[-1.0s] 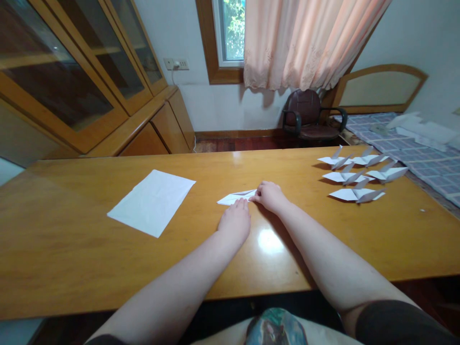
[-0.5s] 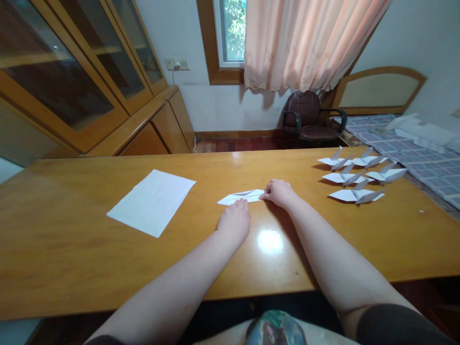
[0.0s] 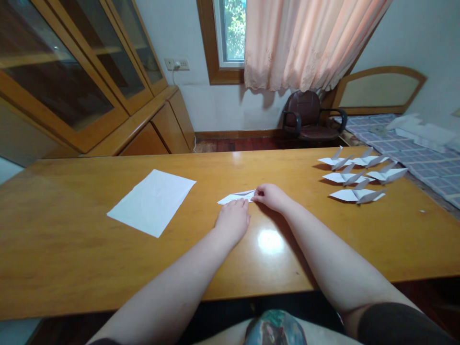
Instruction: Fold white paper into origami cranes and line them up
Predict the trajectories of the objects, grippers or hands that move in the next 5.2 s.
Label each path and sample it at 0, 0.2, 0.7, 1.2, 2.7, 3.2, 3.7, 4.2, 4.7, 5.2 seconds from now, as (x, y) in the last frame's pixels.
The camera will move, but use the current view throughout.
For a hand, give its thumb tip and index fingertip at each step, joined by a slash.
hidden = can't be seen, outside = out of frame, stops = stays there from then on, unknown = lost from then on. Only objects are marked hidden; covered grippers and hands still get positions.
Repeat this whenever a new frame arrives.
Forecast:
left hand: (249, 215)/(248, 201) (248, 214)/(248, 201) (244, 217)/(242, 203) (236, 205)/(236, 205) (235, 199)/(234, 202) (236, 202)/(234, 205) (235, 203)/(236, 203) (229, 202)/(234, 198) (242, 201)/(236, 200) (240, 201)/(235, 201)
right hand: (252, 198)/(257, 200) (254, 197)/(260, 201) (257, 200)/(260, 198) (255, 197)/(257, 199) (249, 197)/(253, 200) (249, 198)/(253, 200) (249, 198)/(253, 200) (249, 198)/(253, 200) (242, 200)/(252, 200) (251, 201)/(256, 198)

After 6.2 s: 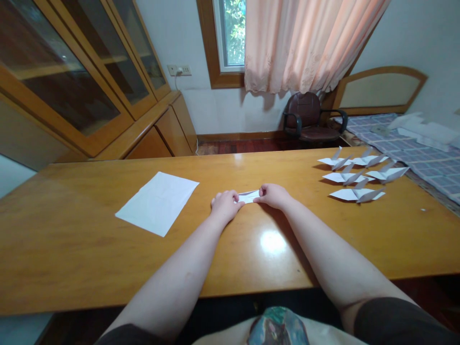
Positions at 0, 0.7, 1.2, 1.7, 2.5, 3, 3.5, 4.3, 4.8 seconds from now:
left hand: (244, 202)/(237, 201) (224, 203)/(229, 198) (242, 206)/(243, 194) (241, 203)/(245, 197) (237, 198)/(240, 194) (239, 198)/(232, 189) (240, 200)/(239, 190) (240, 201)/(237, 192) (241, 196)/(240, 192)
right hand: (254, 201)/(261, 198) (254, 201)/(262, 198) (252, 201)/(247, 198) (251, 203)/(249, 200) (249, 202)/(246, 199) (246, 204)/(243, 202) (248, 200)/(245, 200) (248, 200)/(246, 201) (245, 197)/(250, 187)

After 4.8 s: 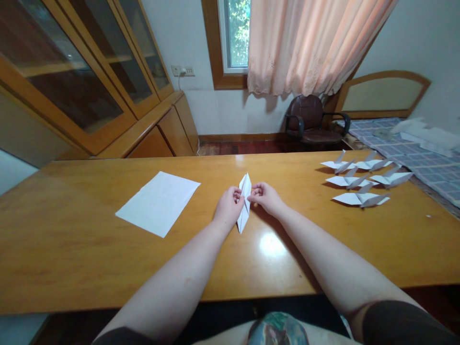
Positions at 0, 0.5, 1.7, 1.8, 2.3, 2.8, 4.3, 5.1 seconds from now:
partly folded white paper crane: (244, 202) (248, 200) (250, 198) (250, 197) (250, 198) (251, 201) (253, 215) (251, 212)
right hand: (247, 199)/(252, 189) (249, 200)/(252, 199) (249, 195)/(253, 198) (249, 195)/(253, 198) (248, 195)/(250, 197) (248, 198)/(248, 199) (249, 212)/(252, 214) (245, 201)/(250, 211)

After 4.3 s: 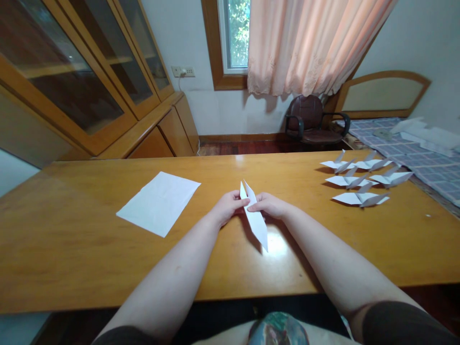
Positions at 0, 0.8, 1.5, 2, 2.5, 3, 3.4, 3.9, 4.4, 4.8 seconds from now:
left hand: (251, 199)/(250, 197) (247, 194)/(244, 195) (245, 191)/(244, 194) (247, 193)/(246, 196) (248, 196)/(246, 195) (244, 193)/(241, 191) (248, 194)/(245, 192) (247, 194)/(245, 193) (243, 191)/(241, 193) (243, 190)/(240, 187)
right hand: (249, 212)/(252, 213) (245, 201)/(250, 210) (245, 201)/(250, 207) (244, 197)/(251, 207) (245, 201)/(248, 206) (247, 198)/(250, 196) (249, 196)/(252, 198) (248, 196)/(253, 197) (248, 198)/(250, 203) (247, 202)/(253, 206)

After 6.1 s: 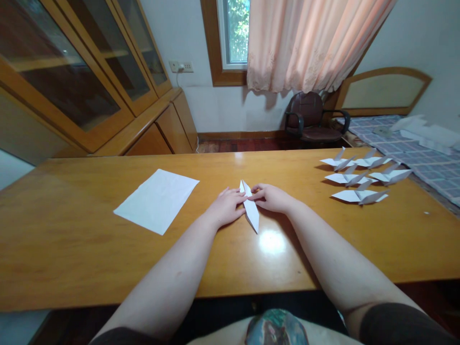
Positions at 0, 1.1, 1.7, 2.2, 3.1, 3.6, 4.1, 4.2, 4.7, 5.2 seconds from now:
left hand: (246, 208)/(253, 200) (246, 202)/(248, 202) (244, 196)/(242, 201) (242, 198)/(241, 197) (244, 192)/(239, 200) (242, 194)/(238, 193) (257, 209)/(252, 188) (256, 210)/(250, 188) (255, 209)/(248, 190) (253, 207)/(248, 190)
right hand: (256, 201)/(247, 201) (251, 199)/(250, 201) (250, 195)/(254, 198) (249, 196)/(253, 193) (245, 196)/(251, 202) (245, 197)/(250, 201) stops

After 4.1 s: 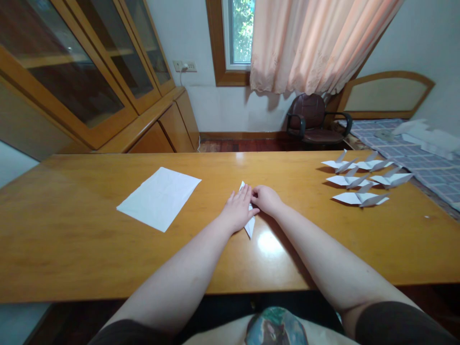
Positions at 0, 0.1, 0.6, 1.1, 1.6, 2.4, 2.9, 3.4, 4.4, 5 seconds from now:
partly folded white paper crane: (249, 213) (249, 212) (248, 212) (248, 210) (247, 210) (246, 210) (246, 210) (246, 210) (245, 201) (247, 201)
left hand: (257, 209)/(253, 188) (257, 210)/(251, 188) (256, 208)/(249, 190) (254, 207)/(249, 190) (254, 208)/(248, 190) (241, 202)/(248, 189) (242, 203)/(247, 187) (240, 201)/(237, 186) (245, 193)/(243, 189) (244, 189)/(246, 185)
right hand: (248, 197)/(252, 201) (248, 196)/(251, 201) (247, 197)/(253, 200) (250, 197)/(253, 199) (248, 204)/(252, 199) (249, 204)/(246, 196) (249, 204)/(246, 196) (248, 205)/(249, 190) (249, 192)/(257, 187) (246, 195)/(244, 193)

